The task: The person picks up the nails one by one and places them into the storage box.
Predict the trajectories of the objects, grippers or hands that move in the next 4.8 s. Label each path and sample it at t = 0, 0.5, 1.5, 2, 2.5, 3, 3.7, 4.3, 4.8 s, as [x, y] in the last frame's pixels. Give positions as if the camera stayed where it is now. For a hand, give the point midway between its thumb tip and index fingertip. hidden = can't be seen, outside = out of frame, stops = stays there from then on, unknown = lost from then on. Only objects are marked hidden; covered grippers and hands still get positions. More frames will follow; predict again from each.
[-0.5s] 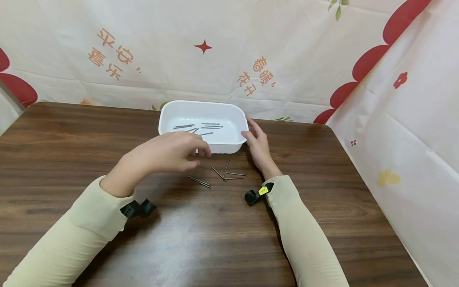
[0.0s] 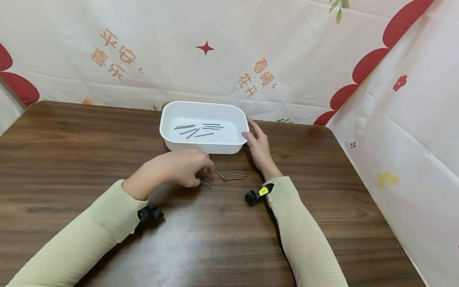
steel nail: [204, 185] [205, 185] [207, 179] [208, 151] [215, 129] [216, 129] [218, 132] [217, 133] hidden
left hand: [210, 178] [207, 182] [209, 178] [212, 150] [221, 128] [224, 127] [224, 132] [224, 133] [232, 129]

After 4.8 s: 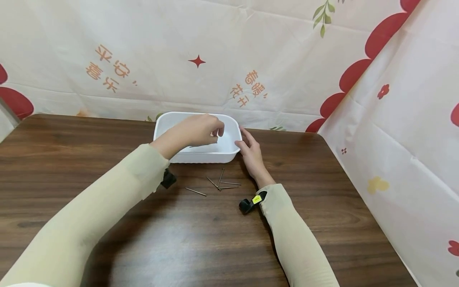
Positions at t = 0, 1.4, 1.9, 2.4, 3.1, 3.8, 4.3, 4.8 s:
steel nail: [196, 192] [198, 192] [201, 190] [202, 186] [216, 145] [214, 136] [212, 137] [211, 140]
left hand: [224, 137] [202, 189] [204, 190] [205, 186] [219, 145] [220, 136] stops

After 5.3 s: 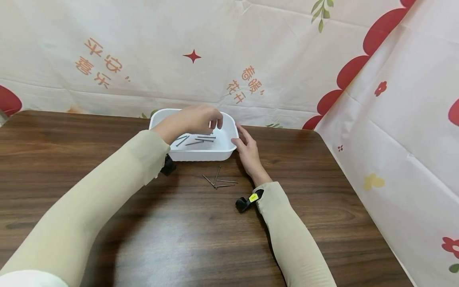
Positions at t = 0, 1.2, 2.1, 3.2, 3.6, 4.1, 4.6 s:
steel nail: [217, 174] [217, 175] [214, 179] [202, 140] [189, 127] [181, 128] [181, 132]
left hand: [221, 130] [224, 180] [217, 181] [205, 141] [196, 128] [190, 128] [189, 131]

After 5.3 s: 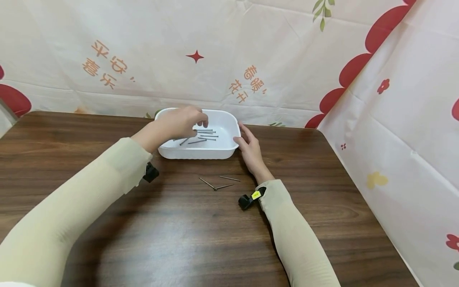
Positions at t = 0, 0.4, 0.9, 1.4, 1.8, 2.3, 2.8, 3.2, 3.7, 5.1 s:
steel nail: [207, 183] [207, 183] [207, 183] [208, 185] [207, 183] [206, 185] [206, 185] [206, 184] [212, 173] [192, 130]
left hand: [206, 129] [212, 142] [216, 176] [214, 183] [212, 183] [211, 184] [210, 183] [210, 181] [217, 171] [201, 130]

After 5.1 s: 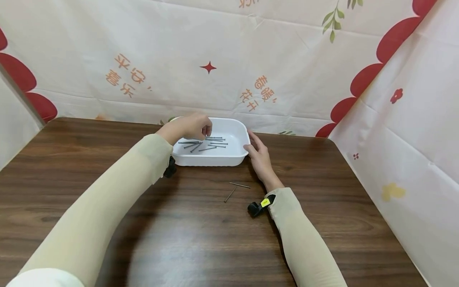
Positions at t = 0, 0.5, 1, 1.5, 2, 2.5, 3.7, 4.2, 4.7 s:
steel nail: [230, 195] [230, 195] [230, 195] [230, 195] [230, 195] [229, 191] [231, 186] [233, 187] [225, 165]
left hand: [212, 136] [211, 142] [219, 133] [227, 156] [241, 187] [240, 191] [236, 189] [236, 189] [230, 166]

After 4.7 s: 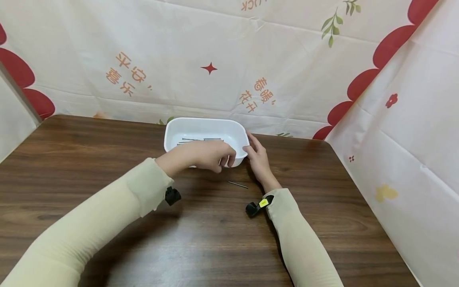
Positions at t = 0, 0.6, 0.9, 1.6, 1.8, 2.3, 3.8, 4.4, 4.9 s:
steel nail: [225, 165] [210, 143] [209, 142] [208, 144] stops
steel nail: [238, 185] [238, 185] [238, 185] [238, 185] [238, 185] [238, 185] [241, 186] [241, 188] [237, 175]
left hand: [230, 166] [217, 143] [216, 141] [214, 145] [216, 141] [231, 139] [250, 185] [247, 191] [243, 175]

